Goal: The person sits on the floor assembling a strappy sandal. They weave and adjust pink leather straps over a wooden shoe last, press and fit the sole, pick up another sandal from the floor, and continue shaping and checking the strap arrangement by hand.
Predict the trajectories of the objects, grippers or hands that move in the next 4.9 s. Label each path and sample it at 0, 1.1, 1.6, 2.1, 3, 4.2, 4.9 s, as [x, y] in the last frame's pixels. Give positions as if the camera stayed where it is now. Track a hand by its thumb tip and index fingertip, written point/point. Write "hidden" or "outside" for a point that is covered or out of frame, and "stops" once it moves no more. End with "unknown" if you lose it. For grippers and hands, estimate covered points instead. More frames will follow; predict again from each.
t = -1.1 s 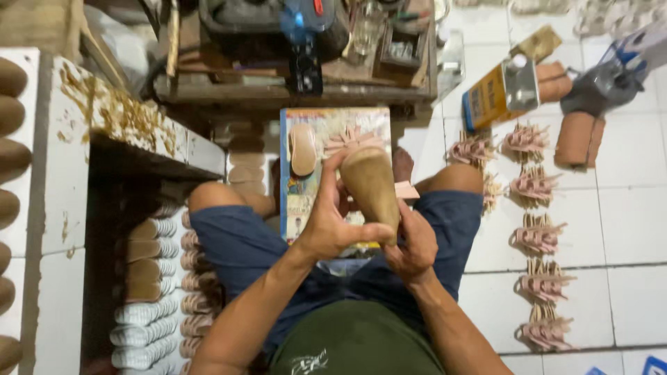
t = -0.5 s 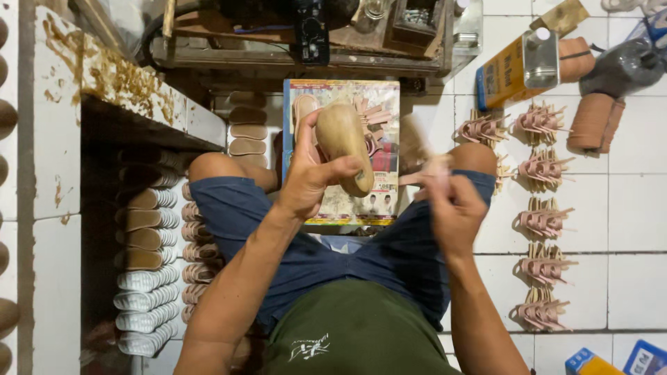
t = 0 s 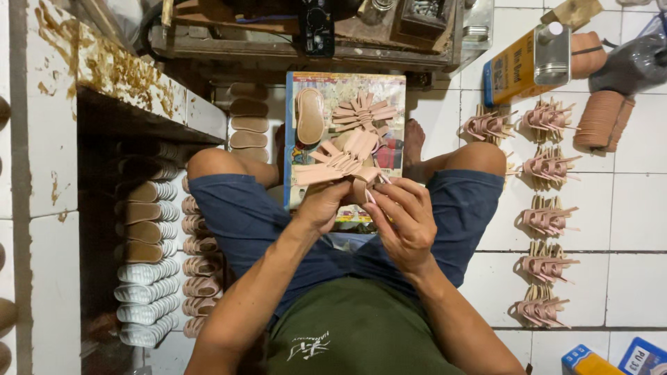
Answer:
wooden shoe last: [355, 189] [365, 219] [365, 227] [363, 227] [367, 253] [367, 257] [363, 249]
pink strappy sandal upper: [347, 164] [371, 194] [377, 203] [375, 202] [373, 238] [374, 243] [366, 224]
left hand: [354, 179]/[358, 161] [380, 239]/[370, 171] [379, 247]/[365, 182] [380, 246]/[374, 189] [377, 277]/[384, 220] [373, 283]/[382, 221] [370, 266]/[371, 217]
right hand: [367, 203]/[375, 192] [392, 201]/[393, 188] [413, 216]/[411, 207] [400, 217]/[436, 171] [372, 228]/[388, 224] [387, 245]/[383, 239] [382, 207]/[377, 173]

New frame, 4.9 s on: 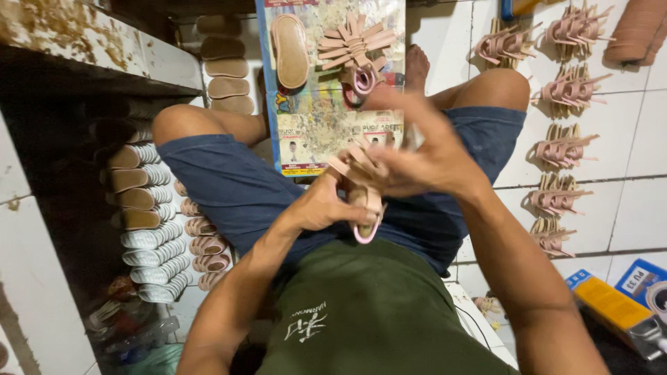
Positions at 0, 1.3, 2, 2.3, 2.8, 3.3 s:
wooden shoe last: [361, 201] [348, 135] [353, 144] [356, 150] [355, 129] [355, 132]
pink strappy sandal upper: [362, 175] [339, 93] [343, 103] [348, 105] [333, 91] [329, 97]
left hand: [369, 219]/[368, 164] [365, 148]/[360, 124] [357, 155]/[355, 121] [362, 157]/[361, 126] [364, 145]/[354, 105] [356, 147]/[343, 108]
right hand: [378, 155]/[370, 114] [353, 168]/[377, 133] [371, 160]/[383, 132] [374, 150]/[375, 134] [358, 159]/[377, 130] [354, 173]/[372, 137]

